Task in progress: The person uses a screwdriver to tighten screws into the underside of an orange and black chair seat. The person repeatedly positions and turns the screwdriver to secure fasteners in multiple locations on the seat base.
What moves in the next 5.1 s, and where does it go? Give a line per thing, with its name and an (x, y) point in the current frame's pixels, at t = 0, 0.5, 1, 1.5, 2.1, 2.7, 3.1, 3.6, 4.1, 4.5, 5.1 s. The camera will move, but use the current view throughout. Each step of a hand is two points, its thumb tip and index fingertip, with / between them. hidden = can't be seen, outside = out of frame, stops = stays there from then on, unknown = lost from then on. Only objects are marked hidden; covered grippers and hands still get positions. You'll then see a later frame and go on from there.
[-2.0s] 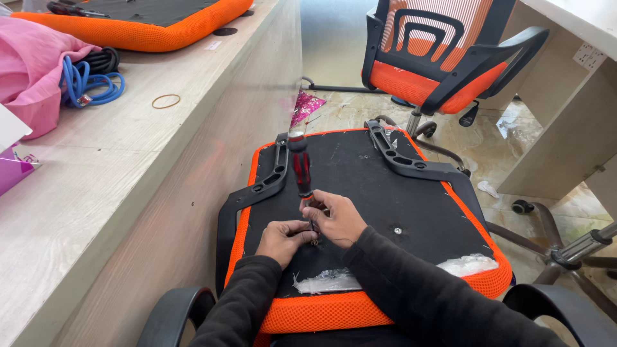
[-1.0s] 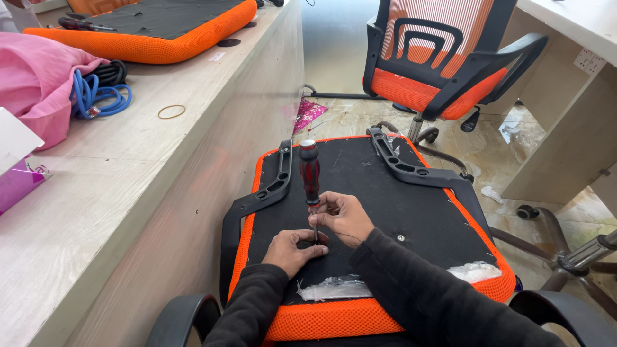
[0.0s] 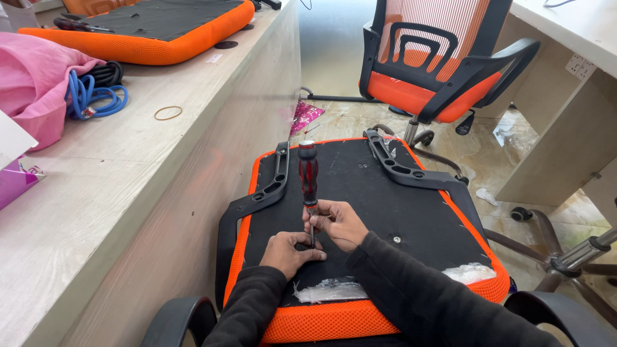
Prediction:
red and black screwdriver: (309, 187) (312, 184) (305, 196) (285, 213) (290, 215) (287, 214) (275, 213) (280, 214) (287, 213) stops
small dark metal screw: (312, 250) hidden hidden hidden hidden (313, 228) (308, 238) (308, 237) (311, 241) (311, 241) hidden
left hand: (323, 258)/(319, 251) (295, 224)/(299, 232) (289, 205)/(305, 214) (303, 212)/(307, 223) (308, 209)/(306, 223) (303, 210)/(303, 222) (293, 211)/(295, 228) (296, 219)/(288, 228) (302, 220)/(298, 229) stops
right hand: (310, 220)/(305, 219) (318, 215)/(313, 214) (308, 230)/(303, 228) (300, 235)/(298, 243) (312, 234)/(314, 220) (314, 231)/(311, 217) (309, 243)/(303, 233) (307, 245)/(304, 231) (308, 247)/(308, 235) stops

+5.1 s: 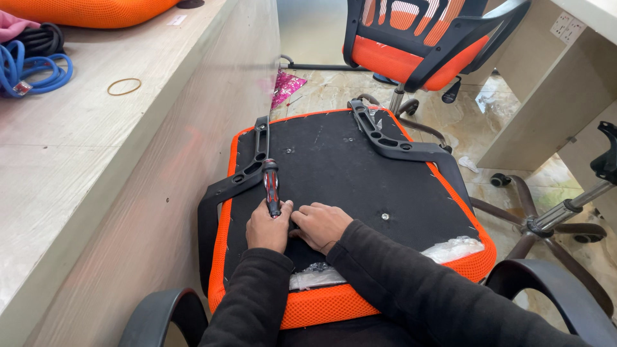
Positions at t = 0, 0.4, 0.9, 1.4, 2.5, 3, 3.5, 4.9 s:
red and black screwdriver: (273, 197) (277, 195) (274, 195) (274, 194) (274, 195) (274, 194) (273, 194) (307, 169)
left hand: (289, 203)/(286, 214) (292, 201)/(288, 210) (291, 201)/(288, 212) (292, 201)/(289, 212) (291, 200)/(287, 209) (293, 200)/(288, 209) (291, 195)/(288, 211) (262, 200)/(276, 204)
right hand: (294, 235)/(298, 222) (296, 232)/(296, 225) (290, 235)/(309, 226) (292, 234)/(307, 224) (293, 235)/(305, 221) (296, 234)/(306, 224) (294, 239)/(299, 221) (304, 198)/(300, 199)

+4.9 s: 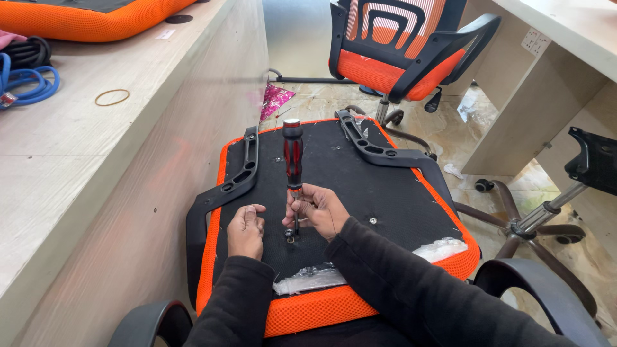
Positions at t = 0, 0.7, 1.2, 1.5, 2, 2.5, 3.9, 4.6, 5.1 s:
red and black screwdriver: (294, 173) (279, 175) (269, 180) (267, 175) (273, 173) (263, 177) (268, 178) (272, 176) (271, 182)
left hand: (251, 206)/(265, 210) (268, 217)/(273, 214) (295, 228)/(290, 221) (293, 228)/(296, 222) (291, 230)/(292, 225) (287, 227)/(289, 221) (288, 230)/(290, 223) stops
right hand: (292, 202)/(288, 204) (284, 205)/(276, 203) (275, 213)/(275, 205) (280, 207)/(270, 206) (279, 208)/(273, 205) (278, 210)/(268, 206) (279, 210)/(270, 205) (283, 209)/(272, 206) (280, 214)/(278, 210)

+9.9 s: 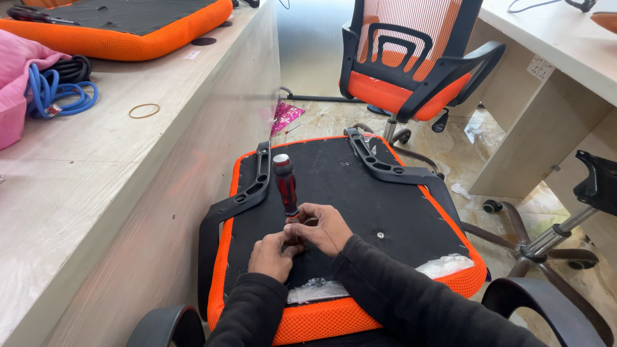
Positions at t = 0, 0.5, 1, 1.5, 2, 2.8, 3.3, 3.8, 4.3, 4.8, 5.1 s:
red and black screwdriver: (288, 197) (278, 197) (286, 196) (283, 201) (283, 203) (389, 171) (433, 173) (412, 179) (408, 179) (400, 177) (397, 179)
small silver screw: (380, 235) (380, 235) (380, 235) (380, 235) (380, 235) (380, 235) (380, 235) (380, 235) (380, 235) (391, 227) (390, 230)
left hand: (298, 246)/(302, 241) (300, 246)/(300, 242) (300, 247)/(301, 244) (300, 246)/(299, 244) (299, 247)/(300, 243) (345, 224)/(344, 221) (358, 212)/(371, 214) (371, 213)/(374, 213) (361, 206)/(366, 207) (387, 231)/(385, 219) (386, 226)/(387, 222)
right hand: (292, 228)/(292, 224) (289, 225)/(281, 217) (293, 216)/(287, 201) (290, 215)/(283, 206) (285, 218)/(276, 212) (391, 178)/(375, 179) (438, 179)/(422, 171) (414, 183)/(401, 179) (410, 184)/(397, 181) (402, 187)/(389, 183) (393, 189)/(385, 189)

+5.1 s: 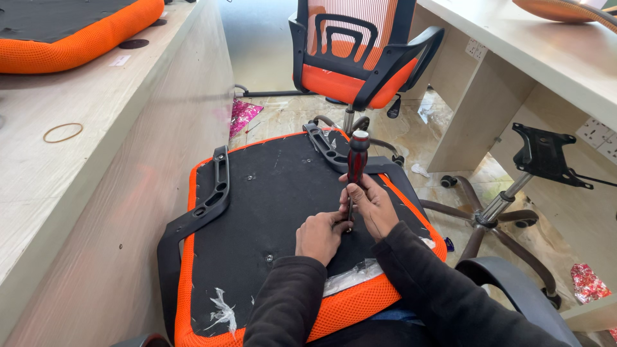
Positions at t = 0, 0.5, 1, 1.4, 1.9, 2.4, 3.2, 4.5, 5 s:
red and black screwdriver: (355, 174) (354, 174) (344, 178) (339, 176) (346, 173) (350, 170) (349, 172) (347, 173) (356, 170)
left hand: (349, 223)/(350, 218) (356, 226)/(345, 224) (355, 229)/(342, 226) (353, 227)/(347, 223) (355, 228)/(349, 224) (355, 229)/(350, 223) (358, 231)/(347, 218) (357, 233)/(342, 227) (357, 232)/(345, 225)
right hand: (351, 185)/(344, 185) (347, 187)/(342, 182) (342, 199)/(338, 185) (339, 205)/(336, 194) (346, 201)/(342, 195) (347, 201)/(344, 197) (347, 205)/(344, 198) (345, 206)/(342, 198) (347, 203)/(349, 192)

